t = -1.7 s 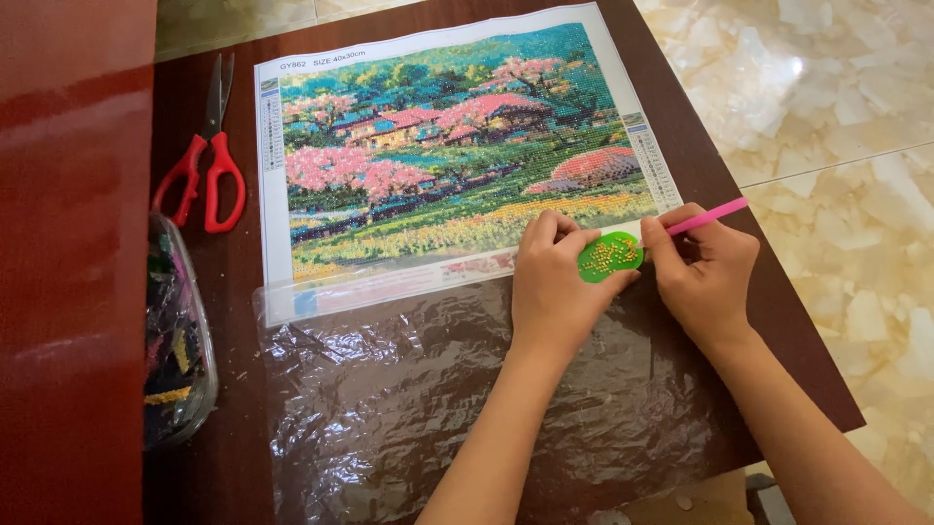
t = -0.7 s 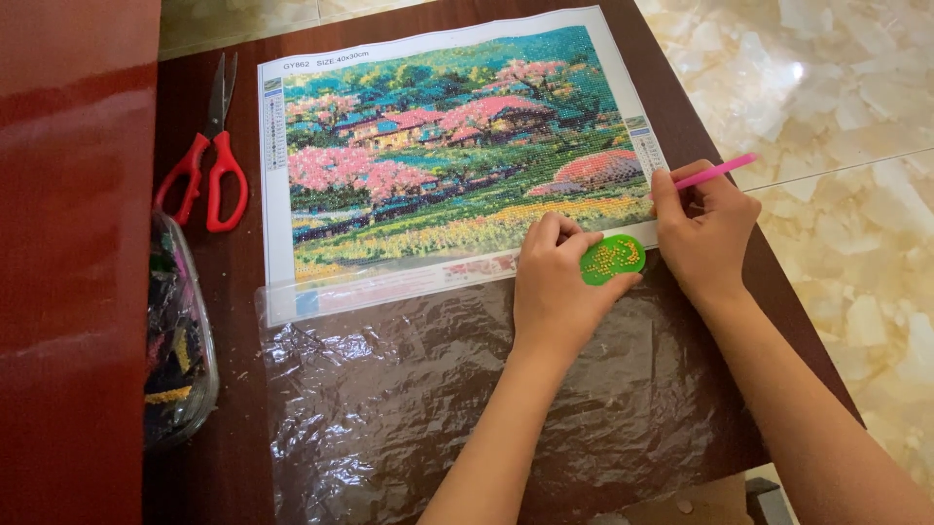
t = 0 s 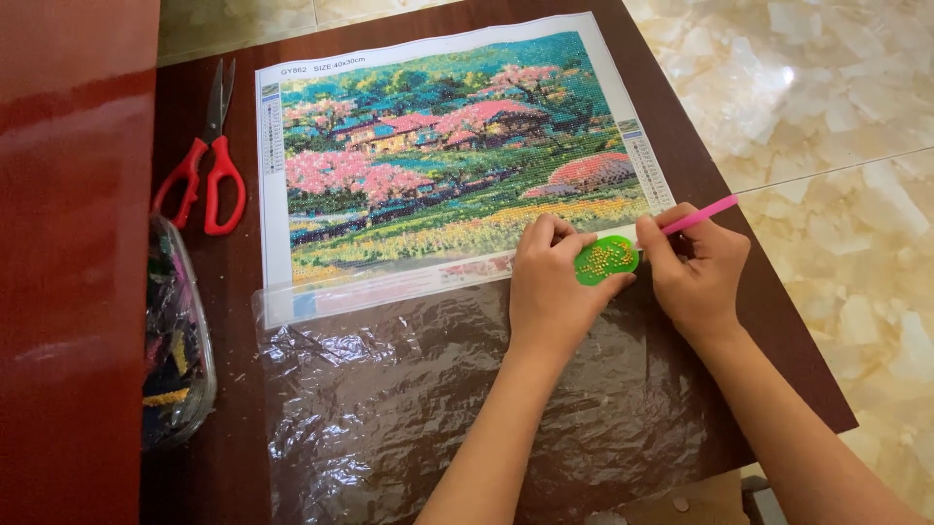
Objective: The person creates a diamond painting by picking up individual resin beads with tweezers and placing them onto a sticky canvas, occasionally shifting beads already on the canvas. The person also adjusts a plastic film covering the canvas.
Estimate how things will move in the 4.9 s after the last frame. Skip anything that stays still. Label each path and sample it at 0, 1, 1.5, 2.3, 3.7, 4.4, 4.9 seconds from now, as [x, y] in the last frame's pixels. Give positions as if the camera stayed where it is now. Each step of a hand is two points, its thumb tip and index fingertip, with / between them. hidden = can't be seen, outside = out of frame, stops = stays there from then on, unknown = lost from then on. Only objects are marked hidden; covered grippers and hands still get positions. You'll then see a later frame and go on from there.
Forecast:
pink applicator pen: [692, 219] [697, 178] [693, 178] [733, 215] [730, 218] [728, 223] [678, 275]
green bead tray: [606, 260] [605, 259] [604, 260] [609, 280] [601, 273] [608, 287] [611, 282]
left hand: [627, 274]/[593, 240] [625, 275]/[591, 241] [625, 277]/[590, 239] [631, 298]/[592, 257] [615, 290]/[586, 250] [620, 295]/[586, 254] [625, 289]/[586, 249]
right hand: [641, 219]/[643, 244] [653, 177]/[649, 199] [652, 176]/[649, 195] [689, 206]/[679, 227] [691, 210]/[671, 236] [687, 214]/[669, 230] [636, 250]/[645, 248]

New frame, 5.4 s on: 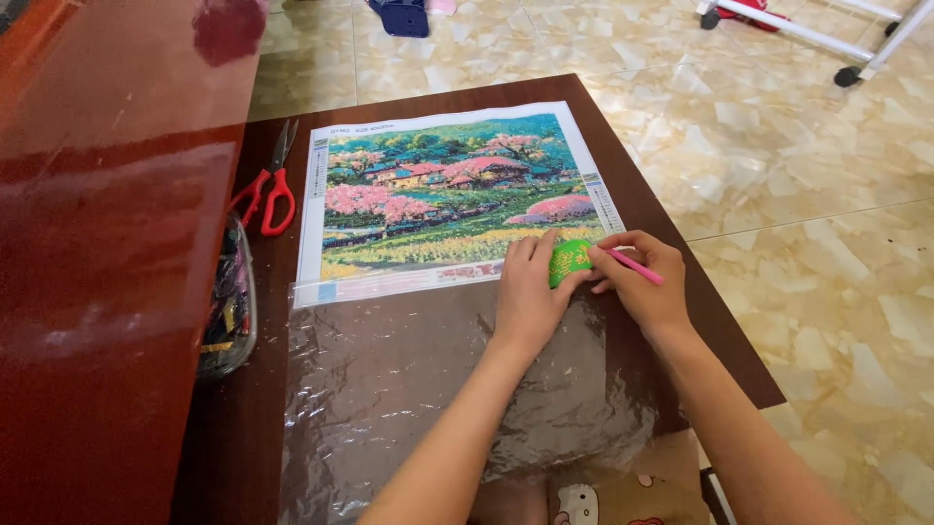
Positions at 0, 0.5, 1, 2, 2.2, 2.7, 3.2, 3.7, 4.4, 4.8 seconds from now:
pink applicator pen: [630, 264] [640, 234] [583, 163] [654, 217] [659, 199] [579, 186] [529, 168] [617, 137] [626, 148] [587, 143]
green bead tray: [571, 261] [564, 240] [532, 178] [528, 162] stops
clear plastic film: [464, 386] [464, 386] [490, 371] [443, 317] [434, 278] [429, 195] [454, 190] [554, 137] [572, 149] [522, 159]
diamond painting canvas: [450, 197] [450, 197] [450, 197] [467, 183] [466, 189] [474, 180] [479, 191] [477, 195] [457, 164] [457, 164]
left hand: [587, 271]/[553, 230] [581, 261]/[541, 232] [487, 249]/[475, 232] [517, 261]/[519, 275] [467, 225]/[479, 235] [404, 153]/[408, 161] [396, 149]/[409, 148] [428, 177]/[423, 159] [477, 75]/[469, 46] [507, 144]/[497, 133]
right hand: [592, 253]/[601, 248] [593, 223]/[607, 223] [559, 158]/[573, 158] [631, 220]/[640, 200] [636, 204]/[648, 185] [538, 188]/[541, 167] [484, 163]/[490, 153] [570, 119]/[576, 109] [583, 112]/[566, 109] [532, 132]/[527, 132]

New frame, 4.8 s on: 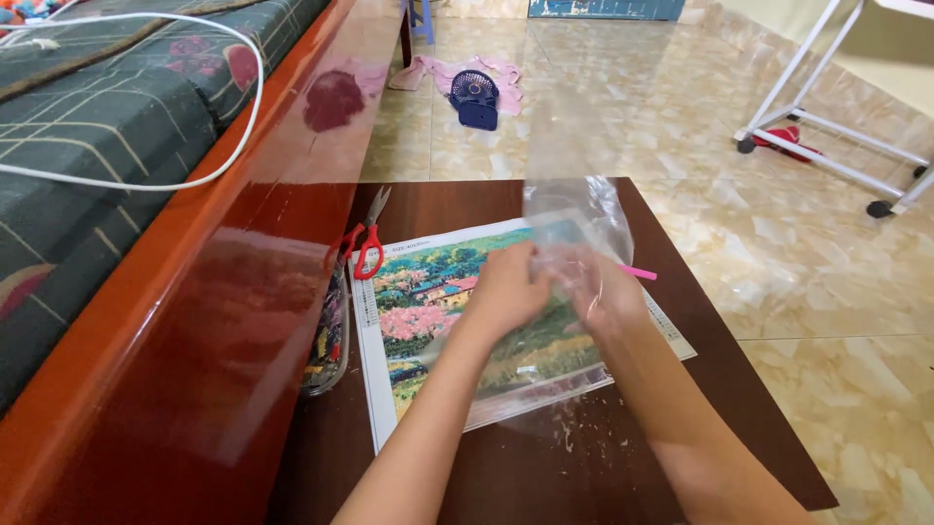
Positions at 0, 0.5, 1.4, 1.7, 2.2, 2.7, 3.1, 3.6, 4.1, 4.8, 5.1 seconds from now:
pink applicator pen: [630, 270] [571, 266] [618, 259] [632, 285] [577, 315] [563, 319] [549, 384] [573, 415] [566, 427] [570, 404] [558, 386]
clear plastic film: [562, 277] [507, 290] [530, 289] [538, 285] [495, 301] [449, 287] [432, 288] [439, 292] [443, 294] [407, 293] [456, 298]
left hand: [552, 275]/[541, 259] [485, 283]/[485, 267] [542, 336]/[537, 329] [548, 310]/[536, 298] [492, 284]/[472, 278] [423, 275]/[435, 270] [409, 284]/[420, 274] [413, 285]/[424, 274] [419, 288]/[431, 277] [391, 286]/[393, 275] [435, 288]/[426, 274]
right hand: [574, 256]/[568, 253] [505, 304]/[529, 231] [537, 274]/[565, 252] [559, 275]/[583, 262] [510, 305]/[527, 295] [519, 287]/[521, 296] [501, 375]/[511, 325] [544, 380]/[537, 363] [540, 392]/[532, 380] [526, 396]/[536, 371] [518, 359]/[518, 349]

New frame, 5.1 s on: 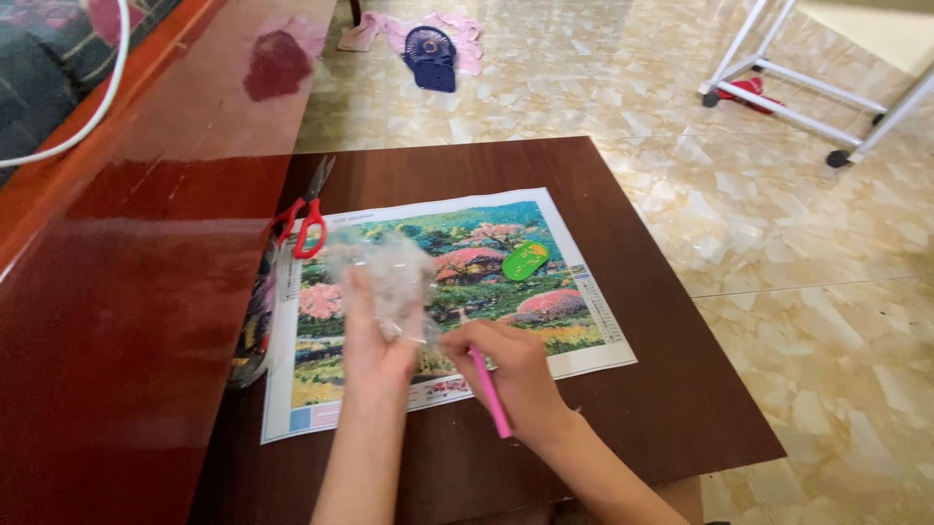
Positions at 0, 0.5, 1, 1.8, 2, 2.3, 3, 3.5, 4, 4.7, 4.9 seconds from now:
pink applicator pen: [489, 391] [509, 318] [449, 347] [397, 314] [421, 321] [407, 363] [401, 378] [466, 384] [782, 381] outside outside
clear plastic film: [387, 284] [388, 290] [347, 289] [390, 299] [390, 332] [375, 346] [393, 322] [404, 348] [709, 317] hidden hidden
left hand: [356, 276]/[355, 256] [384, 288]/[388, 279] [356, 282]/[362, 271] [403, 300]/[383, 285] [389, 304]/[396, 289] [313, 324]/[382, 299] [364, 307]/[431, 290] [376, 297]/[453, 287] [719, 300]/[737, 303] outside outside
right hand: [445, 359]/[444, 349] [453, 296]/[464, 292] [381, 373]/[426, 319] [363, 299]/[379, 260] [374, 287]/[377, 279] [346, 322]/[359, 324] [339, 347]/[362, 321] [396, 336]/[400, 363] [737, 309]/[736, 309] [906, 446]/[923, 443] [901, 452]/[911, 445]

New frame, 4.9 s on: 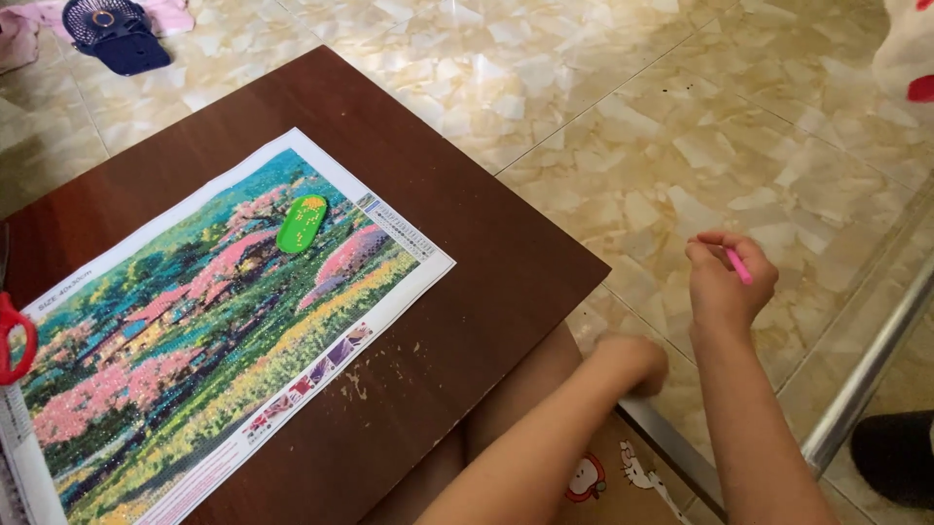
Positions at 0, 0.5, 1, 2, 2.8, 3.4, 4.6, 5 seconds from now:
pink applicator pen: [737, 265] [727, 262] [699, 258] [383, 277] [386, 274] [388, 280] stops
left hand: [629, 382]/[631, 389] [676, 412]/[652, 395] [640, 345]/[646, 322] [239, 352]/[226, 334] [321, 222]/[282, 218] [223, 270]/[244, 272] [223, 232]/[249, 226] [210, 240]/[239, 229]
right hand: [699, 249]/[703, 240] [687, 247]/[688, 237] [667, 249]/[663, 241] [351, 260]/[337, 256] [348, 254]/[329, 250] [344, 261]/[323, 260] [344, 266]/[322, 271] [343, 265]/[323, 269]

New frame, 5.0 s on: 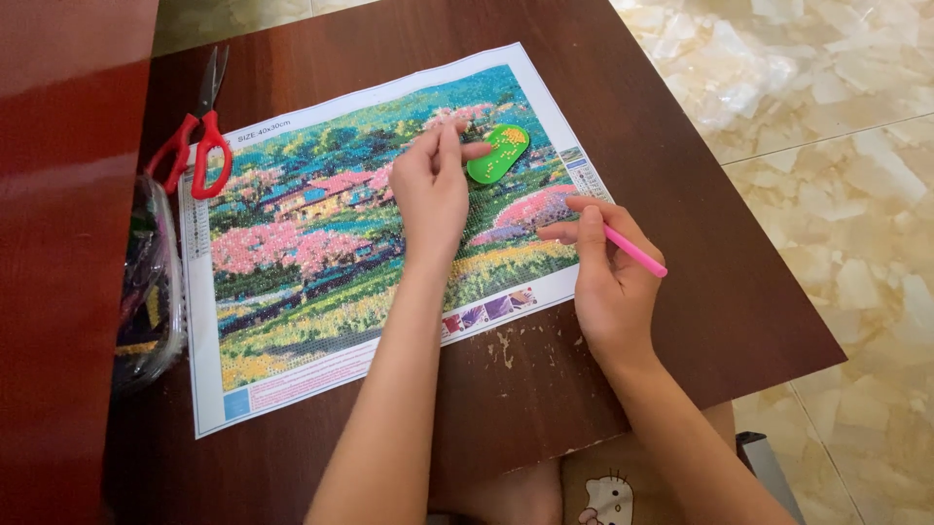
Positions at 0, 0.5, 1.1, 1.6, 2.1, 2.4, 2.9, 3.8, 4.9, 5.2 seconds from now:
pink applicator pen: [630, 249] [636, 246] [628, 249] [622, 248] [623, 249] [625, 246] [611, 244] [598, 247] stops
left hand: [446, 131]/[469, 128] [451, 157]/[440, 132] [456, 154]/[433, 126] [451, 157]/[425, 128] [424, 152]/[416, 140] [423, 152]/[415, 143] [413, 147]/[414, 141] [392, 149]/[402, 145] [377, 147]/[401, 149] [354, 149]/[386, 152]
right hand: [592, 210]/[560, 205] [594, 203]/[563, 200] [588, 202]/[560, 193] [581, 204]/[557, 196] [584, 205]/[557, 197] [587, 204]/[560, 196] [579, 204]/[557, 201] [569, 212]/[551, 210] stops

